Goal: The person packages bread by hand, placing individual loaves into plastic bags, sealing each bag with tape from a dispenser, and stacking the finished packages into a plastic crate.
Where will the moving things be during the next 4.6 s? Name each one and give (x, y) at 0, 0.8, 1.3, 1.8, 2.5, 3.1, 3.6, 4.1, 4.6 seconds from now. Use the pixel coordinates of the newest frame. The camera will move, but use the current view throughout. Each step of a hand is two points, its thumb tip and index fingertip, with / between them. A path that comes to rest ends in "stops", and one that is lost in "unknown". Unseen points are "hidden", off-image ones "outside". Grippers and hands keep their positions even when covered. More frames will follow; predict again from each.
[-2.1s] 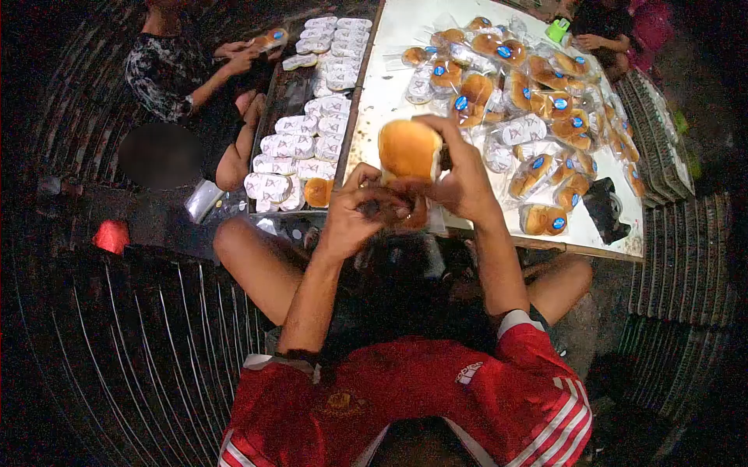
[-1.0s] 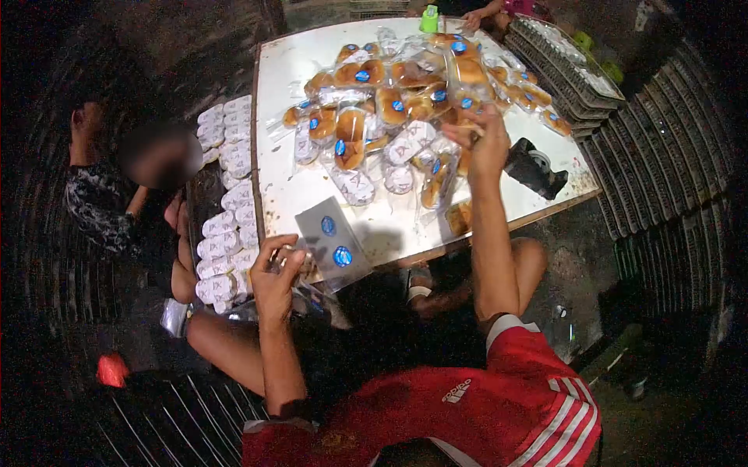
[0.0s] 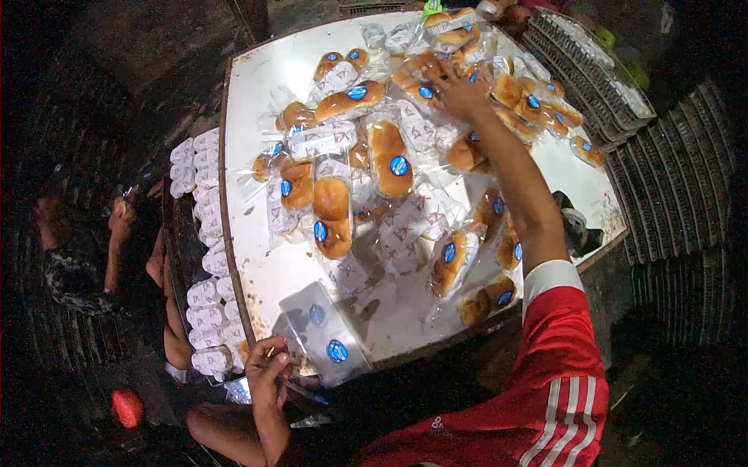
golden double bun: hidden hidden hidden hidden (198, 369) (245, 428) (260, 423) (269, 422) (261, 404)
clear plastic bag with blue label: (304, 391) (275, 425) (288, 441) (210, 447) (245, 447) (275, 459) (295, 446) (306, 439) (297, 449)
left hand: (286, 356)/(280, 344) (221, 391)/(230, 386) (246, 415)/(245, 406) (181, 423)/(179, 426) (238, 431)/(231, 425) (254, 442)/(245, 439) (288, 428)/(280, 423) (295, 420)/(284, 409) (290, 434)/(282, 426)
right hand: (428, 98)/(423, 67) (431, 153)/(445, 128) (256, 420)/(262, 414) (202, 364)/(205, 356) (206, 394)/(201, 328) (269, 447)/(218, 391) (248, 425)/(238, 396) (249, 419)/(251, 392) (259, 420)/(264, 365)

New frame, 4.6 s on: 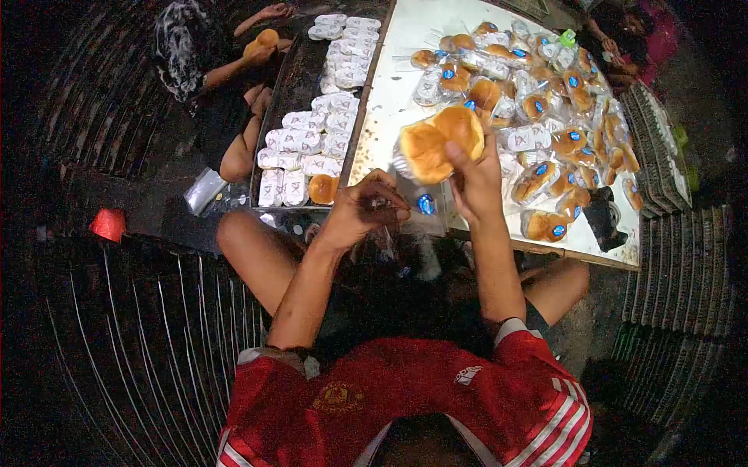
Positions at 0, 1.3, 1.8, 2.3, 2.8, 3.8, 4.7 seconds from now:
golden double bun: (441, 144) (416, 214) (390, 260) (587, 119) hidden hidden hidden
clear plastic bag with blue label: (392, 243) (411, 235) (394, 255) (586, 122) hidden hidden hidden
golden double bun: hidden hidden hidden hidden hidden (332, 117) (393, 126)
clear plastic bag with blue label: hidden hidden hidden (377, 220) (370, 234) (271, 206) (351, 222)
left hand: (404, 215)/(399, 206) (415, 218)/(410, 205) (416, 223)/(418, 210) (373, 165)/(373, 160) (359, 194)/(359, 199) (278, 180)/(268, 174) (359, 207)/(358, 194)
right hand: (451, 141)/(468, 115) (423, 196)/(418, 175) (430, 252)/(419, 231) (567, 151)/(558, 140) (375, 204)/(378, 204) (344, 100)/(337, 92) (380, 145)/(420, 81)

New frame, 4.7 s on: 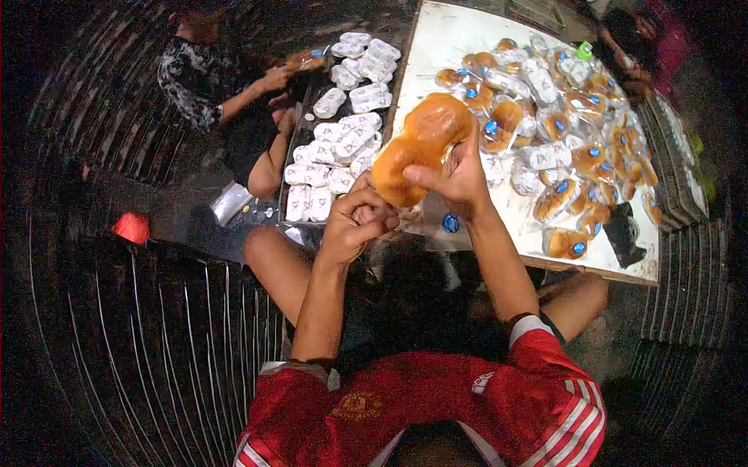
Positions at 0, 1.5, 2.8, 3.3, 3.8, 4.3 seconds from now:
golden double bun: (421, 148) (581, 317) (618, 349) (613, 365) (617, 382) (671, 287)
clear plastic bag with blue label: (380, 239) (586, 310) (618, 349) (617, 362) (621, 378) (671, 286)
stack of flat plastic bags: (445, 222) (445, 222) (445, 222) (449, 195) (415, 197) (415, 197)
left hand: (388, 225)/(387, 213) (583, 249)/(583, 223) (618, 360)/(622, 324) (468, 240)/(470, 229) (422, 282)/(421, 269) (470, 316)/(463, 310)
right hand: (409, 167)/(446, 105) (615, 307)/(606, 295) (595, 373)/(614, 347) (611, 374)/(607, 365) (611, 392)/(613, 379) (668, 296)/(669, 288)

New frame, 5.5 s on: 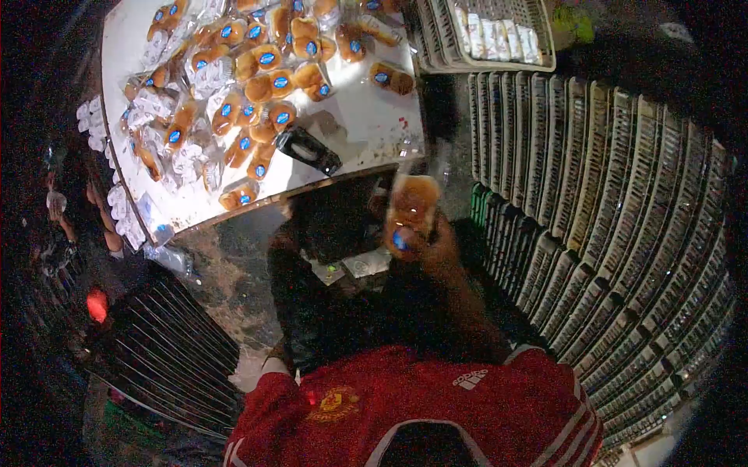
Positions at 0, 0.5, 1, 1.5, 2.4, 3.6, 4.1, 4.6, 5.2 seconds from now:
golden double bun: (411, 215) (388, 194) (368, 126) (375, 121) (390, 148) (377, 198) (376, 208) (363, 203) (336, 215)
clear plastic bag with blue label: (411, 208) (388, 187) (366, 123) (373, 118) (390, 143) (376, 197) (375, 206) (363, 202) (337, 214)
left hand: (300, 244)/(296, 244) (322, 261)/(319, 263) (350, 248)/(349, 252) (319, 235)/(317, 239) (318, 239)/(316, 243) (380, 186)/(367, 180) (367, 194)/(364, 193) (352, 203)/(351, 203) (350, 213)/(327, 206)
right hand: (404, 232)/(414, 207) (388, 212)/(399, 183) (372, 140)/(368, 118) (375, 131)/(377, 111) (391, 160)/(388, 134) (374, 183)/(363, 183) (368, 191)/(365, 187) (359, 198)/(360, 188) (321, 166)/(326, 160)

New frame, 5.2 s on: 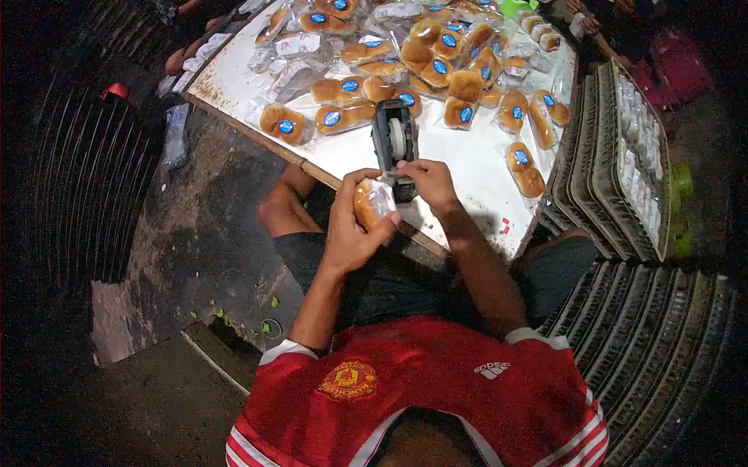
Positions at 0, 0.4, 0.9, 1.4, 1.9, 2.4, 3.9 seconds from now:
golden double bun: (374, 204) (381, 207) (423, 243) (427, 142) stops
clear plastic bag with blue label: (376, 204) (384, 207) (423, 243) (427, 142) stops
bagged bread with blue label: (342, 117) (342, 117) (342, 117) (354, 113) (392, 166) (449, 221) (408, 227)
left hand: (396, 219)/(377, 178) (402, 218)/(384, 181) (432, 231)/(446, 206) (340, 124)/(339, 108) (395, 159)/(380, 148) (443, 162)/(444, 163) (426, 211)/(403, 183)
right hand: (401, 162)/(408, 171) (422, 201)/(428, 204) (448, 254)/(411, 197) (427, 166)/(435, 146) (391, 205)/(414, 163) (458, 196)/(465, 165) (415, 225)/(405, 197)

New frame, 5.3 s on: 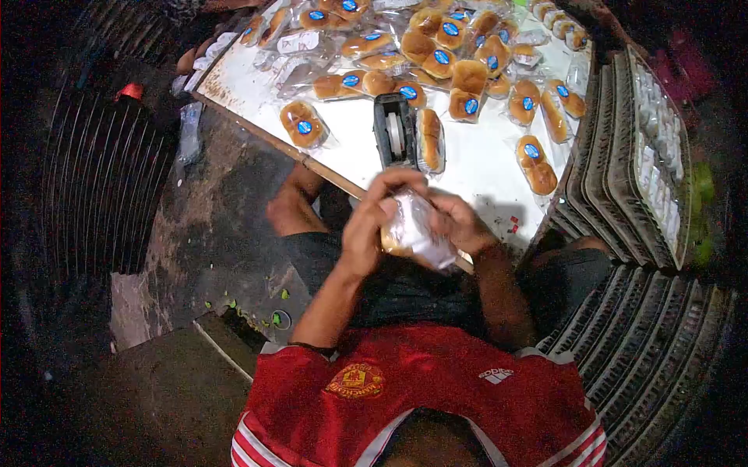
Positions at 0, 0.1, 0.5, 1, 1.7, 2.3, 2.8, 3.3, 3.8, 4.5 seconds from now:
bagged bread with blue label: (415, 231) (422, 189) (454, 144) stops
bagged bread with blue label: (303, 124) (303, 124) (300, 120) (413, 199) (422, 211) (421, 216) (405, 231) (400, 230) (370, 204) (396, 220)
left hand: (393, 203)/(417, 177) (376, 164)/(371, 144) (322, 132)/(295, 112) (430, 239)/(391, 166) (426, 198)/(421, 176) (423, 190)/(411, 171) (407, 202)/(406, 197) (399, 203)/(388, 195) (389, 218)/(372, 170) (405, 238)/(401, 191)
right hand: (425, 219)/(408, 207) (438, 179)/(432, 176) (448, 164)/(468, 147) (416, 176)/(434, 148) (425, 217)/(442, 166) (431, 182)/(426, 168) (425, 195)/(424, 181) (410, 220)/(410, 201) (399, 157)/(409, 163) (406, 228)/(430, 222)

